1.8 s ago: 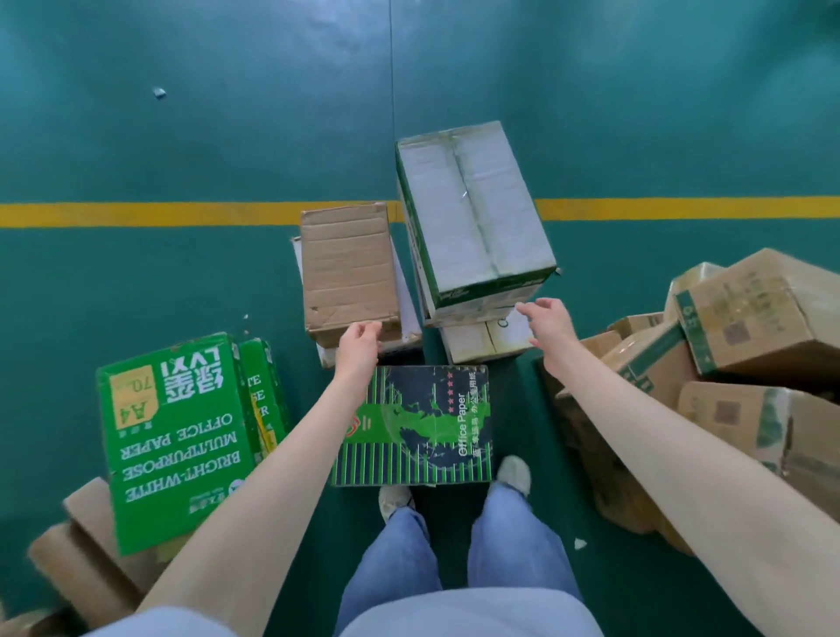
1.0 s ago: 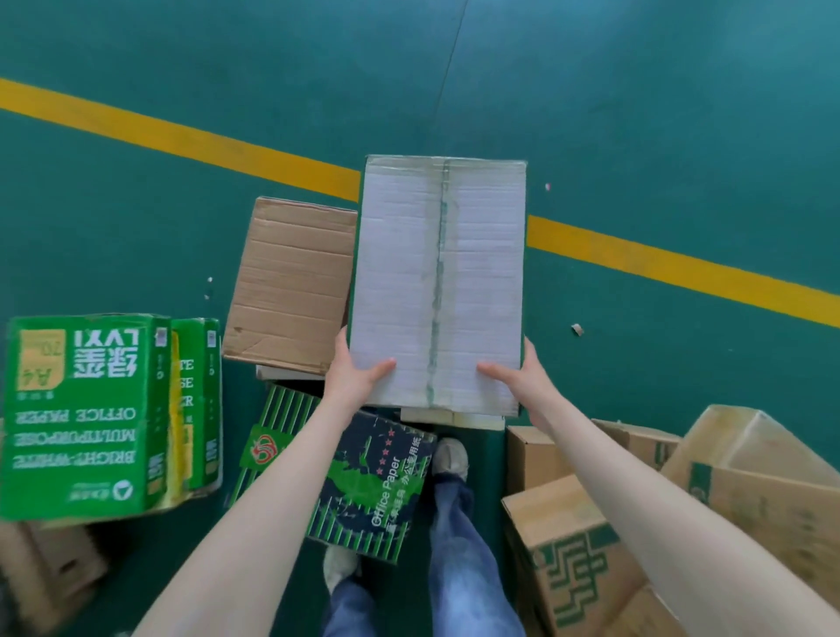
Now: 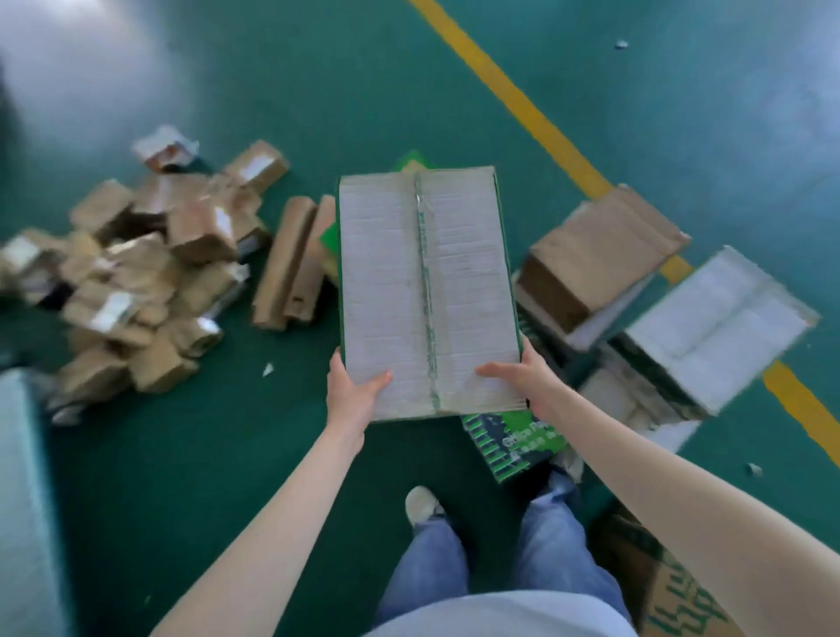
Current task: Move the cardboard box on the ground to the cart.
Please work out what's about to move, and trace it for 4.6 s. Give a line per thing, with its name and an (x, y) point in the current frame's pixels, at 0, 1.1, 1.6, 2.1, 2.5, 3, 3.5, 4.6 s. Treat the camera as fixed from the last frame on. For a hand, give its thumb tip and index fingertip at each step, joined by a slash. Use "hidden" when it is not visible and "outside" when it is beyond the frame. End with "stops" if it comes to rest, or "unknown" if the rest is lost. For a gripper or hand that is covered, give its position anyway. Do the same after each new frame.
white carton with green sides: (427, 292) outside outside outside outside outside outside outside
left hand: (392, 373)/(355, 350) outside outside outside outside outside outside outside
right hand: (475, 375)/(496, 334) outside outside outside outside outside outside outside

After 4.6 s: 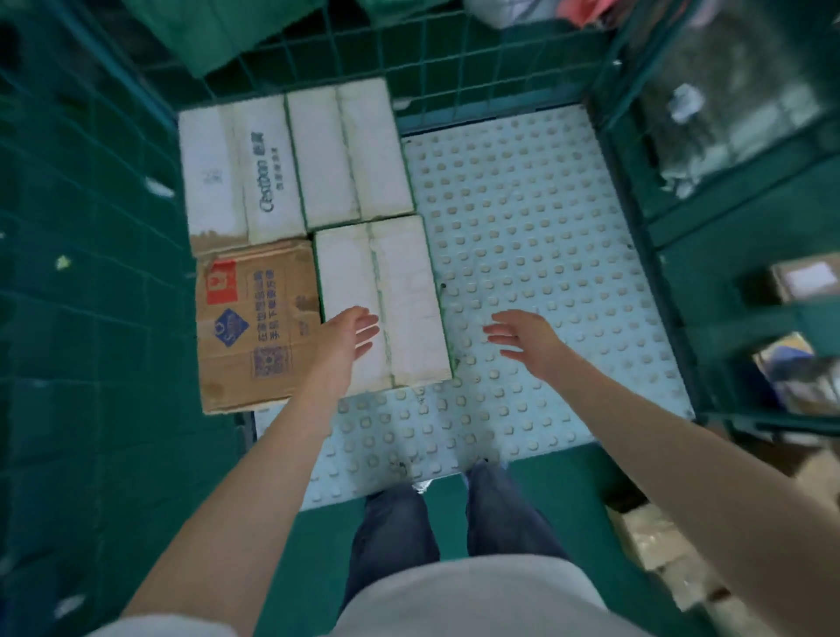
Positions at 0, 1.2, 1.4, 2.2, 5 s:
left hand: (363, 309)/(374, 314) outside outside outside outside
right hand: (499, 317)/(490, 319) outside outside outside outside

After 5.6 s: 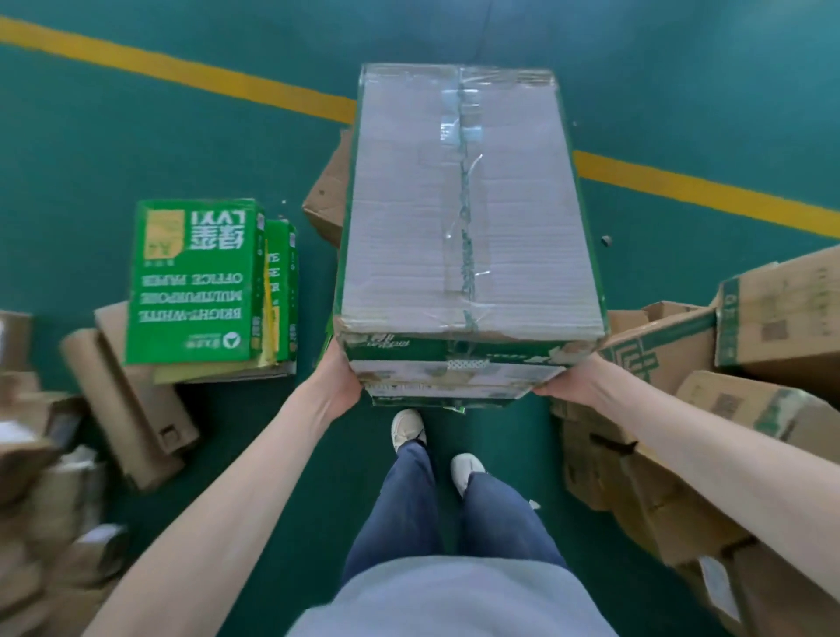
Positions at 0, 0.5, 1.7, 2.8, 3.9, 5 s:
white and green carton with torn corner: (466, 217) (260, 420) outside outside outside outside
white Cestbon carton with yellowed tape: (440, 402) (400, 557) outside outside outside outside
left hand: (368, 315)/(396, 320) (269, 538)/(301, 519) outside outside outside outside
right hand: (534, 332)/(516, 339) (438, 402)/(420, 421) outside outside outside outside

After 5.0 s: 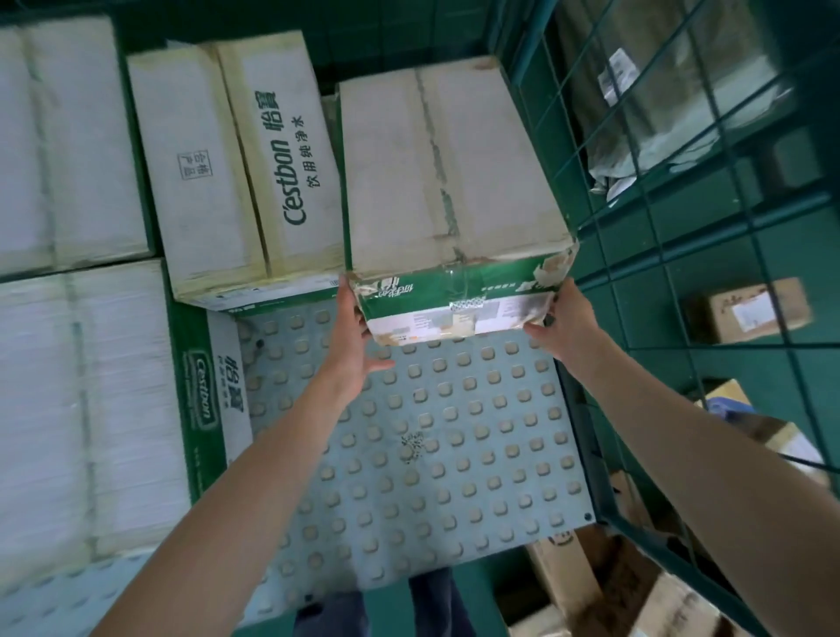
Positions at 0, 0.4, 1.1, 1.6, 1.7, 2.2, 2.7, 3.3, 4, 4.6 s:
white and green carton with torn corner: (449, 184) (465, 296) (446, 380) (385, 416) (365, 405) (306, 346) (299, 351) (318, 374) stops
left hand: (343, 275)/(372, 291) (374, 413)/(379, 421) (359, 546)/(335, 524) (290, 570)/(263, 558) (279, 561)/(260, 570) (202, 508)/(220, 509) (205, 495)/(232, 517) (347, 580)/(359, 563) outside outside
right hand: (545, 293)/(536, 290) (558, 408)/(532, 412) (492, 503)/(502, 520) (421, 562)/(439, 560) (415, 536)/(434, 535) (352, 446)/(381, 430) (351, 447)/(379, 434) outside outside outside

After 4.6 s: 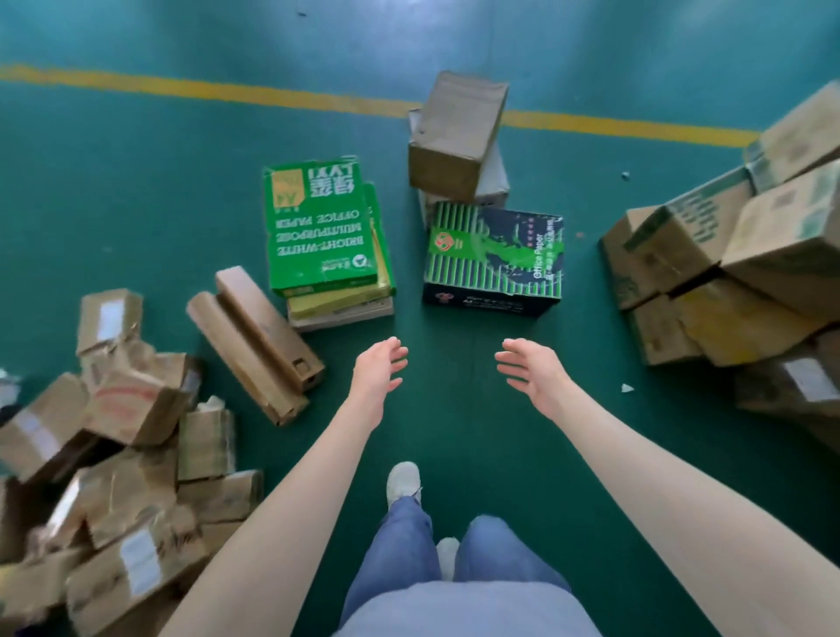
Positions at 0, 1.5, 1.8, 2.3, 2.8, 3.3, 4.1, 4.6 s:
green and navy Office Paper box: (495, 256) (497, 252) (502, 245) (496, 203) (427, 261) (365, 528) outside outside
left hand: (393, 343)/(402, 344) (455, 264)/(423, 254) (450, 247)/(422, 244) (426, 214)/(389, 222) (380, 337)/(355, 371) outside outside outside
right hand: (506, 344)/(500, 346) (539, 279)/(565, 276) (552, 268)/(579, 265) (568, 217)/(599, 209) (501, 218)/(512, 192) (402, 414)/(385, 360) outside outside

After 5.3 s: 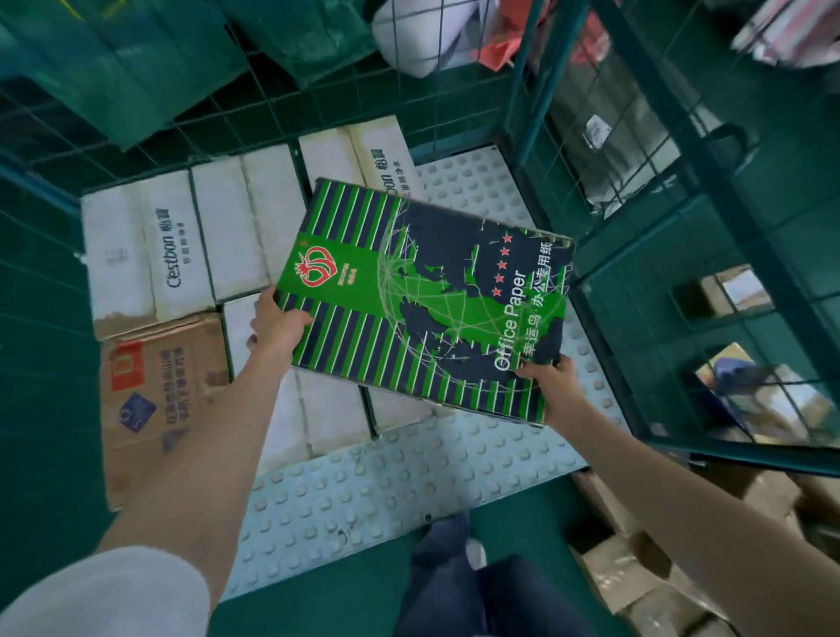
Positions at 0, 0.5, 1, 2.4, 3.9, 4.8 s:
green and navy Office Paper box: (423, 301) (416, 310) (408, 307) (513, 214) (480, 175) (480, 175)
left hand: (307, 323)/(283, 289) (323, 350)/(266, 335) (465, 375)/(420, 401) (494, 270)/(467, 250) (444, 294)/(435, 294) outside
right hand: (515, 376)/(539, 361) (524, 328)/(569, 301) (528, 277)/(544, 235) (629, 259)/(647, 233) (511, 243)/(511, 235) (340, 565)/(344, 557)

